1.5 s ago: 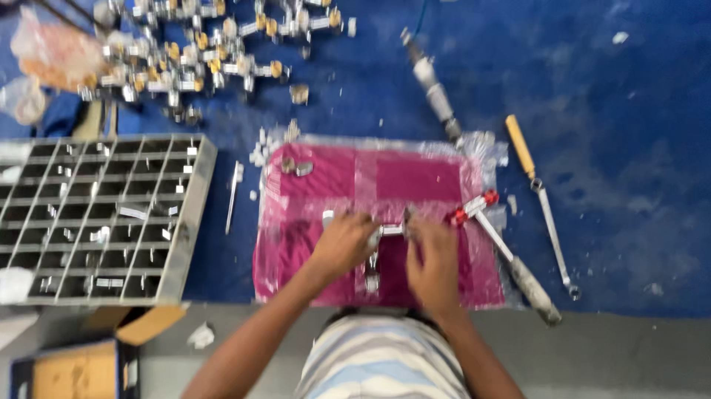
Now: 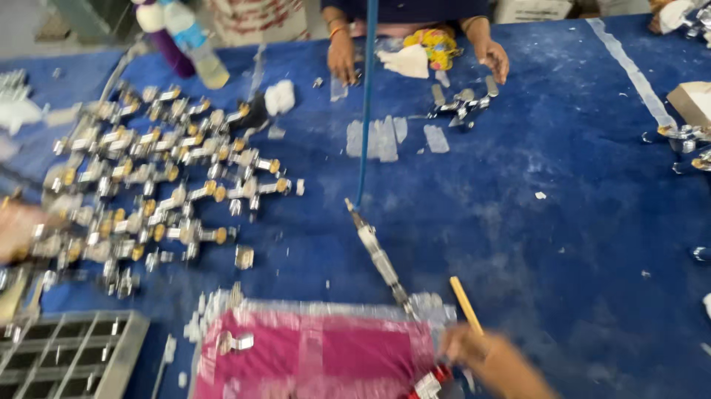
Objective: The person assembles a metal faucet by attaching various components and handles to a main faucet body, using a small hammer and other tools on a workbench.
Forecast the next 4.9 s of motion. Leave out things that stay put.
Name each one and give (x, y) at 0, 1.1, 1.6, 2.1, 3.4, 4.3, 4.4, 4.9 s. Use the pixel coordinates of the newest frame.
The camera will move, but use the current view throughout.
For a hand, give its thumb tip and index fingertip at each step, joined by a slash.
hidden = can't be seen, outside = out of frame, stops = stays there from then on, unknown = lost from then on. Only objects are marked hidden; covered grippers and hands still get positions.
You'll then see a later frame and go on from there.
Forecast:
chrome faucet body with brass valves: (191, 235) (191, 235) (202, 225) outside outside stops
right hand: (455, 344)/(449, 340) outside outside outside/(370, 373) outside/(380, 395) outside outside (198, 360)/(195, 343)

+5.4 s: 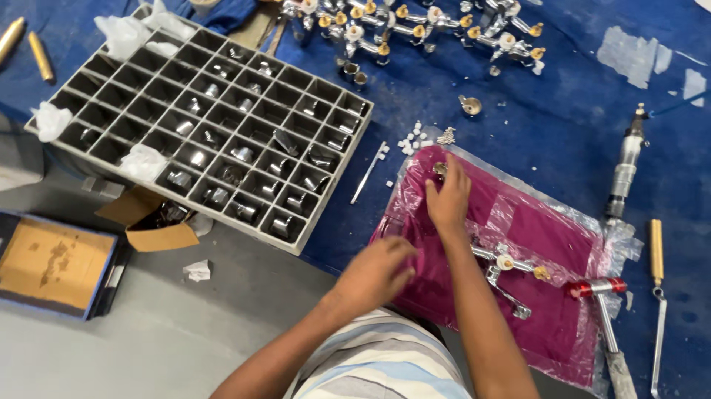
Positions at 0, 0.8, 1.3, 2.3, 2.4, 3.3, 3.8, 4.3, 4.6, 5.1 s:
chrome faucet body with brass valves: (503, 265) (503, 265) (504, 287) (495, 285) (493, 281) (495, 287) (496, 280) stops
chrome lever handle: (441, 171) (562, 360) (545, 298) (529, 294) (530, 291) (542, 293) (597, 312) (540, 291) stops
left hand: (413, 273)/(416, 256) (468, 316)/(495, 299) (476, 338)/(499, 309) (519, 304)/(524, 286) (515, 300)/(520, 285) (506, 292)/(519, 287) (510, 289)/(523, 279) stops
right hand: (429, 181)/(445, 156) (561, 353)/(557, 341) (539, 307)/(545, 281) (533, 308)/(538, 281) (538, 314)/(541, 284) (526, 295)/(553, 295) (587, 308)/(602, 302) (527, 296)/(542, 287) stops

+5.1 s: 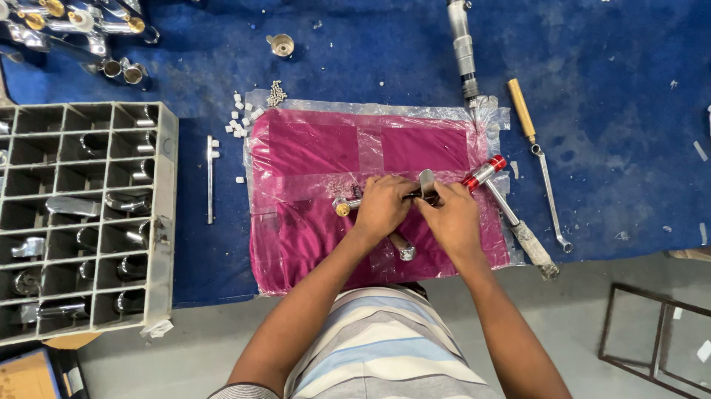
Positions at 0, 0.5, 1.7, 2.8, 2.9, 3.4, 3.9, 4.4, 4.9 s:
chrome faucet body with brass valves: (386, 207) (391, 203) (387, 209) (365, 282) (371, 294) (369, 284) stops
chrome lever handle: (427, 186) (432, 184) (409, 198) (365, 242) (364, 257) (367, 247) stops
small red-headed hammer: (508, 213) (508, 213) (508, 213) (508, 213) (508, 213) (508, 213) (469, 192) (437, 227) (434, 230)
left hand: (408, 200)/(417, 187) (411, 203)/(418, 173) (395, 203)/(394, 192) (382, 256)/(361, 258) (383, 261)/(363, 265) (389, 246)/(363, 264) (385, 242)/(362, 262) (391, 240)/(368, 259) (391, 241)/(369, 261)
right hand: (418, 202)/(428, 186) (428, 209)/(444, 179) (428, 204)/(417, 191) (400, 238)/(387, 234) (396, 243)/(380, 246) (396, 232)/(380, 233) (458, 193)/(453, 174) (427, 223)/(417, 226) (426, 220)/(423, 229)

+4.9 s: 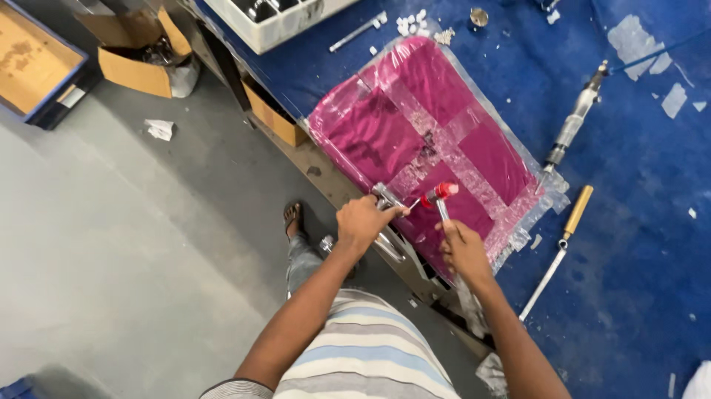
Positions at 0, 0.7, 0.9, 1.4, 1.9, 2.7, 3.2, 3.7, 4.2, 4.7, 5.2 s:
chrome faucet body with brass valves: (364, 228) (363, 216) (373, 190) (376, 177) (392, 160) (396, 163) (392, 158) (393, 152) (393, 159) stops
chrome lever handle: (390, 198) (404, 186) (425, 173) (423, 174) (434, 175) (437, 177) (436, 172) (434, 167) (433, 173) stops
small red-headed hammer: (451, 233) (511, 246) (505, 246) (505, 246) (505, 246) (505, 246) (505, 246) (491, 244) (450, 223) (447, 222) (463, 226)
left hand: (411, 212)/(376, 215) (400, 185)/(376, 203) (412, 161)/(394, 184) (427, 164)/(410, 183) (430, 168)/(414, 175) (422, 151)/(408, 151) (424, 144)/(411, 147) (435, 172)/(410, 159) (432, 177)/(404, 168) stops
right hand: (452, 224)/(439, 231) (496, 235)/(508, 232) (442, 201)/(452, 195) (408, 179)/(445, 163) (391, 220)/(418, 200) (433, 204)/(454, 173) (465, 207)/(484, 171) (482, 245)/(493, 244) (454, 227)/(440, 217) (456, 227)/(439, 219) (463, 229)/(449, 218)

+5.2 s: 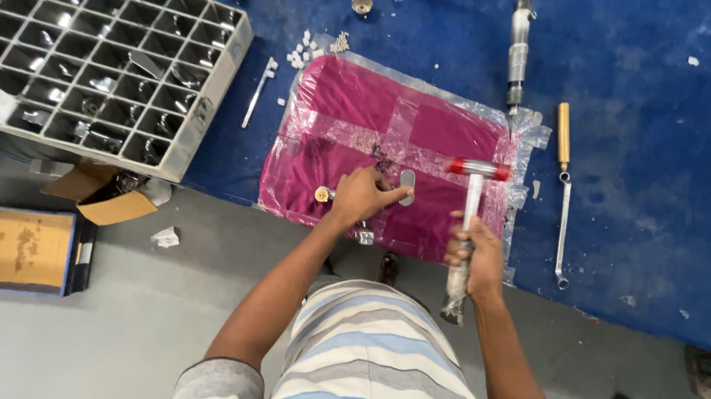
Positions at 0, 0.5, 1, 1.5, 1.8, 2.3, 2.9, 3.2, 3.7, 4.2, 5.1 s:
chrome faucet body with brass valves: (363, 199) (368, 202) (369, 202) (368, 193) (369, 192) (369, 199) (373, 198) (383, 205) (380, 203) (385, 208) (392, 215)
chrome lever handle: (407, 187) (409, 189) (410, 189) (413, 181) (415, 181) (411, 184) (416, 187) (424, 194) (415, 184) (412, 184) (411, 189)
small red-headed hammer: (468, 222) (500, 228) (501, 213) (482, 226) (451, 224) (489, 218) (515, 207) stops
silver pneumatic screwdriver: (518, 60) (518, 60) (518, 60) (518, 60) (518, 60) (518, 60) (518, 60) (535, 27) (543, 80) (431, 74) (400, 87)
left hand: (412, 196)/(384, 197) (409, 204)/(394, 175) (408, 219)/(416, 175) (414, 200)/(389, 190) (416, 203)/(388, 191) (411, 203)/(384, 198) (411, 200)/(386, 200) (421, 211)/(397, 202) (408, 174)/(407, 208) (410, 179)/(414, 217) (412, 178)/(422, 219)
right hand: (470, 222)/(452, 218) (503, 224)/(489, 220) (502, 218)/(511, 209) (492, 228)/(474, 225) (468, 225)/(451, 229) (492, 218)/(476, 217) (512, 151)/(531, 131) (505, 78)/(537, 53) (512, 112)/(520, 108) (474, 172)/(477, 178) (446, 157)/(450, 162)

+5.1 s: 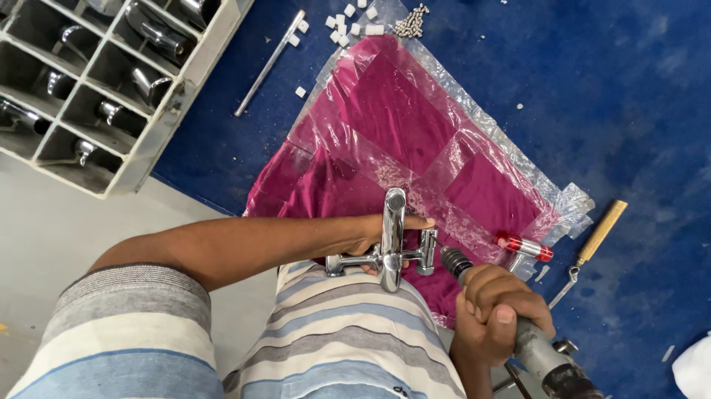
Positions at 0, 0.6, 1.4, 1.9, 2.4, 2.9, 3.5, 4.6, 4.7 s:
chrome faucet body with brass valves: (390, 255) (403, 267) (405, 314) (405, 314) (405, 314) (405, 314) (405, 314) (378, 236) (380, 235)
chrome lever handle: (427, 250) (443, 268) (470, 319) (470, 319) (470, 319) (470, 319) (470, 319) hidden hidden
silver pneumatic screwdriver: (527, 338) (533, 379) (653, 125) stops
chrome handle with round socket: hidden hidden hidden outside outside outside outside (303, 298) (309, 289)
left hand: (431, 220)/(418, 252) (454, 244)/(426, 237) (304, 154)/(318, 130) outside outside (422, 298)/(449, 304) (454, 336)/(454, 329) (396, 236)/(402, 211) (395, 235)/(403, 209)
right hand: (499, 303)/(498, 302) (569, 301)/(578, 306) unknown

